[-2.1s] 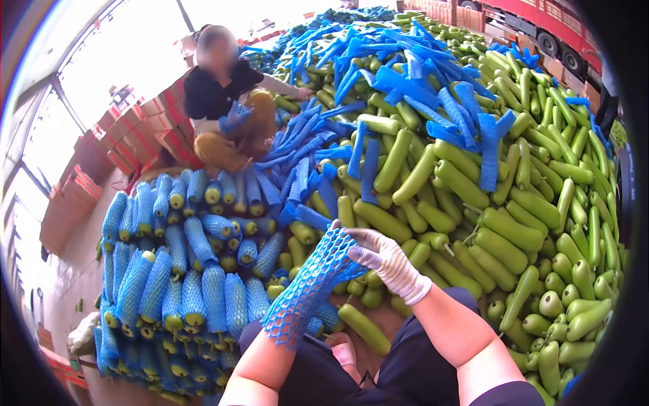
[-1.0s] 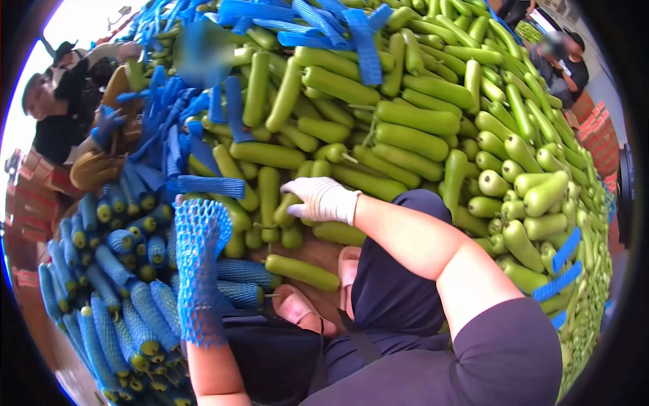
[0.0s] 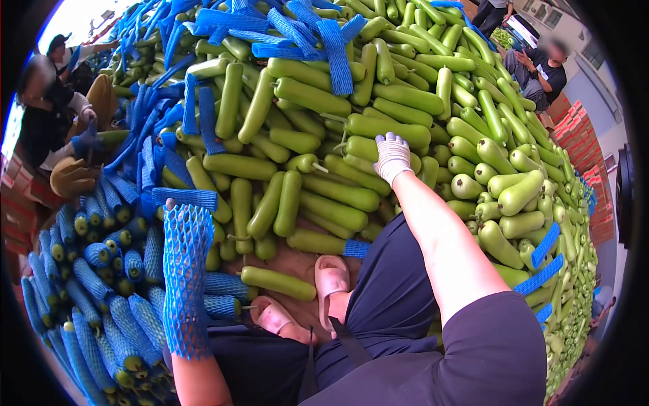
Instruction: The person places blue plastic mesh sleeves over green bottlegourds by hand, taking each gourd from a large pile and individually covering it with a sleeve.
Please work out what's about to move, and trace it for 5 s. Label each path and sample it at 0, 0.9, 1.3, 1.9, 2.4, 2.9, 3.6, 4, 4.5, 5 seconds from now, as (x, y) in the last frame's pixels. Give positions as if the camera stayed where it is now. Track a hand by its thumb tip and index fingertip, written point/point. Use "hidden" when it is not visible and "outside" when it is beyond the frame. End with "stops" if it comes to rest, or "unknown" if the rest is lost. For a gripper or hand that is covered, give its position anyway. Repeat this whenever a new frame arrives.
blue mesh sleeve: (188, 276) (189, 262) (157, 282) (165, 278) (174, 295) (197, 285) (210, 233) (205, 218) (217, 255) (211, 264)
green bottle gourd: (380, 152) (199, 148) (151, 171) (146, 191) (148, 213) (156, 259) (191, 231) (188, 217) (191, 267) (180, 284)
left hand: (217, 217)/(216, 214) (223, 202)/(217, 184) (179, 229)/(171, 209) (148, 225)/(153, 207) (192, 230)/(188, 228) (223, 263)/(219, 238) (190, 277)/(201, 250) (238, 297)/(229, 254) (183, 245)/(169, 237) (131, 251)/(122, 241)
right hand: (378, 165)/(381, 140) (220, 139)/(211, 136) (178, 169)/(163, 167) (164, 233)/(173, 191) (164, 238)/(161, 226) (187, 220)/(188, 221) (219, 151)/(215, 146) (206, 187)/(192, 204) (200, 250)/(195, 239) (196, 256)/(191, 255)

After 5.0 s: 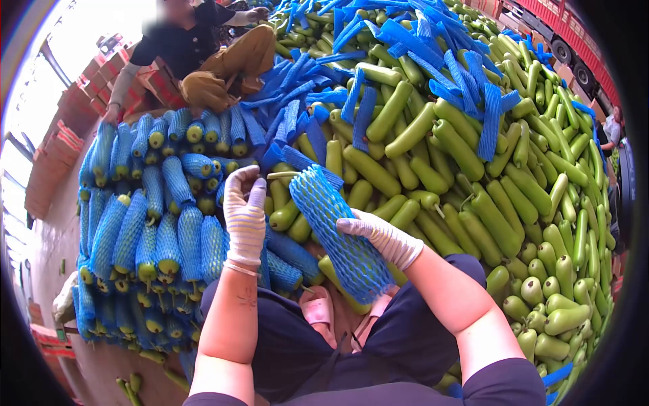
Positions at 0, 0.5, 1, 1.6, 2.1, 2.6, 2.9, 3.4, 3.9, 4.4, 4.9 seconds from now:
blue mesh sleeve: (340, 235) (236, 217) (205, 377) (236, 360) hidden hidden hidden hidden hidden hidden hidden
green bottle gourd: (340, 235) (237, 219) (206, 378) (237, 362) hidden hidden hidden hidden hidden hidden hidden
blue mesh sleeve: hidden hidden hidden hidden (461, 352) (463, 342) (496, 318) (432, 150) (422, 157) (387, 166) (368, 183)
left hand: (266, 183)/(262, 170) (179, 203)/(248, 177) (195, 368)/(197, 360) (263, 361)/(243, 356) (255, 346)/(250, 344) (239, 335)/(239, 332) (231, 335)/(232, 332) (420, 241)/(424, 201) (406, 166)/(401, 170) (357, 161)/(364, 166) (401, 231)/(420, 207)
right hand: (339, 222)/(320, 219) (395, 161)/(358, 165) (341, 227)/(340, 212) (362, 252)/(365, 236) (498, 277)/(507, 266) (454, 343)/(470, 332) (499, 319)/(495, 317) (444, 177)/(419, 172) (420, 161)/(396, 161) (400, 181)/(391, 170) (374, 190)/(370, 184)

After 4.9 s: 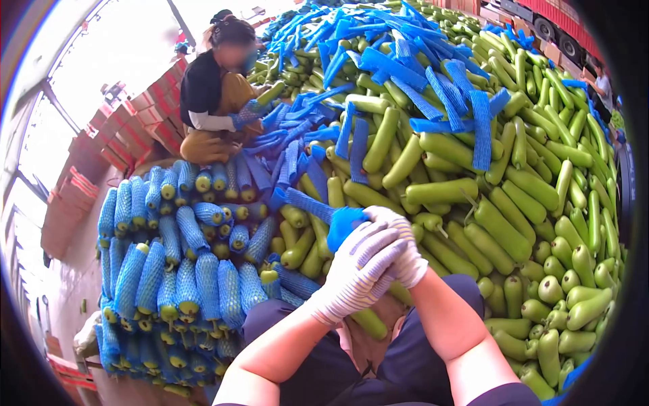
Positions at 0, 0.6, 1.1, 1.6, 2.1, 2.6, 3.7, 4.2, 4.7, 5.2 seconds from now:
blue mesh sleeve: (346, 225) (358, 206) (357, 213) (341, 224) (328, 247) (330, 247) (325, 259) (333, 256) (349, 269) (356, 264)
green bottle gourd: (442, 192) (442, 192) (442, 192) (442, 192) (442, 192) (440, 192) (346, 184) (343, 195) (372, 218) (370, 230)
left hand: (388, 263)/(400, 240) (374, 236)/(382, 223) (315, 219)/(325, 210) (355, 229)/(355, 212) (361, 251)/(364, 244) (370, 207)/(375, 216) (353, 218)/(356, 205) (356, 225)/(353, 215) (361, 252)/(357, 235) (369, 263)/(367, 246)
right hand: (363, 226)/(359, 220) (368, 223)/(371, 217) (339, 250)/(340, 243) (331, 275)/(325, 269) (354, 295)/(341, 287) (439, 204)/(434, 180) (356, 228)/(366, 200) (365, 218)/(364, 216) (380, 194)/(379, 196) (378, 190)/(379, 191)

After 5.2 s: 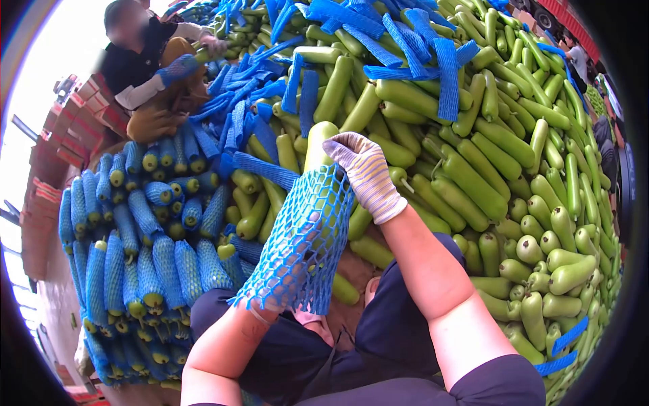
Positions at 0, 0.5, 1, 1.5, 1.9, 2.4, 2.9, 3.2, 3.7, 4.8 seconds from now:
blue mesh sleeve: (302, 239) (317, 214) (298, 187) (287, 202) (234, 207) (137, 348) (255, 380) (250, 376) hidden hidden
green bottle gourd: (317, 193) (321, 211) (299, 196) (285, 214) (234, 219) (138, 360) (250, 383) (247, 378) hidden hidden
blue mesh sleeve: (266, 171) (266, 171) (266, 171) (266, 171) (266, 171) (266, 171) (266, 171) (266, 171) (266, 171) (239, 194)
left hand: (320, 234)/(317, 212) (299, 257)/(311, 233) (310, 264)/(294, 214) (252, 192)/(274, 184) (202, 188)/(228, 177) (108, 351)/(129, 323) (260, 380)/(233, 371) (259, 377)/(233, 371) (182, 275)/(157, 235) (298, 197)/(288, 173)
right hand: (325, 144)/(327, 145) (344, 123)/(343, 125) (314, 173)/(290, 176) (290, 204)/(284, 178) (283, 263)/(296, 251) (313, 234)/(305, 198) (338, 256)/(331, 231) (329, 276)/(329, 252) (309, 268)/(310, 248) (297, 185)/(295, 184)

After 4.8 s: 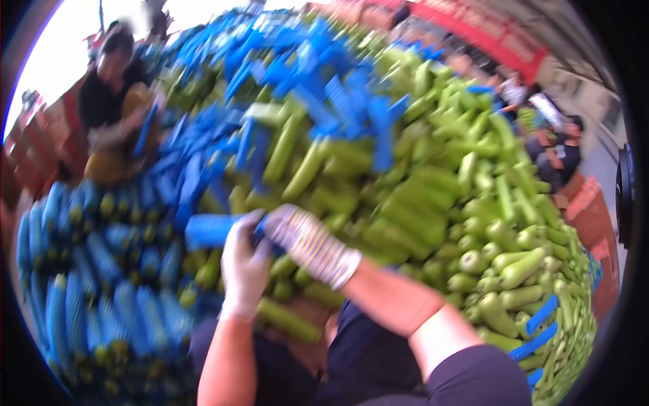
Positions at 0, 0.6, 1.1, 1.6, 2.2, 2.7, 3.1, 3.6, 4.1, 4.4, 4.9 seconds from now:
blue mesh sleeve: (223, 230) (261, 210) (267, 221) (246, 211) (250, 232) (244, 263) (233, 281) (264, 285) (261, 276) (240, 280) (253, 273)
green bottle gourd: (424, 198) (424, 198) (424, 198) (424, 198) (424, 198) (424, 198) (409, 214) (410, 213) (335, 193) (295, 186) (281, 244)
left hand: (267, 236)/(259, 215) (250, 238)/(246, 214) (306, 246)/(305, 225) (241, 232)/(248, 215) (263, 240)/(267, 227) (271, 256)/(276, 241) (281, 241)/(261, 209) (324, 258)/(285, 215) (309, 247)/(288, 211) (298, 237)/(292, 220) (282, 264)/(279, 240)
right hand: (269, 225)/(266, 224) (304, 217)/(296, 211) (292, 221)/(294, 215) (275, 261)/(275, 253) (253, 290)/(245, 283) (263, 340)/(256, 337) (409, 227)/(413, 199) (418, 244)/(428, 225) (319, 213)/(293, 216) (300, 219)/(275, 217) (284, 203)/(276, 200)

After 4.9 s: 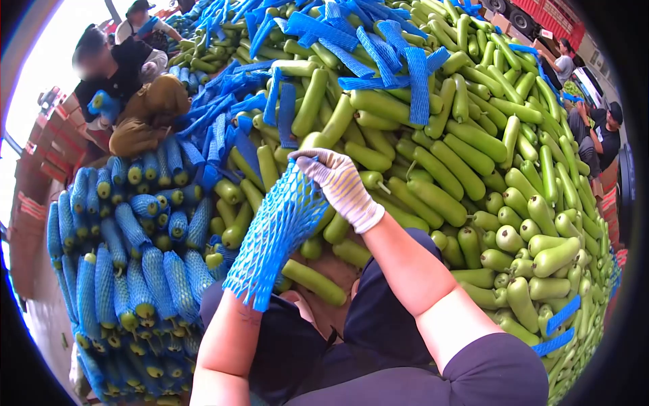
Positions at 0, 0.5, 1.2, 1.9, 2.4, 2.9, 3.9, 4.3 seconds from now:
blue mesh sleeve: (276, 233) (308, 219) (288, 227) (236, 242) (202, 391) (232, 394) hidden hidden
green bottle gourd: (294, 208) (309, 211) (288, 222) (249, 234) (205, 389) (236, 392) hidden hidden
blue mesh sleeve: (371, 83) (371, 83) (371, 83) hidden hidden hidden (370, 83) (334, 88)
left hand: (300, 228)/(298, 202) (273, 259)/(289, 241) (248, 208)/(229, 181) (196, 223)/(245, 210) (189, 393)/(188, 378) (245, 397)/(214, 393) (329, 224)/(321, 196) (295, 174)/(285, 155)
right hand: (299, 162)/(291, 159) (336, 142)/(329, 141) (284, 232)/(273, 201) (296, 201)/(263, 197) (294, 219)/(285, 205) (295, 256)/(294, 237) (335, 100)/(342, 80) (313, 107)/(315, 92)

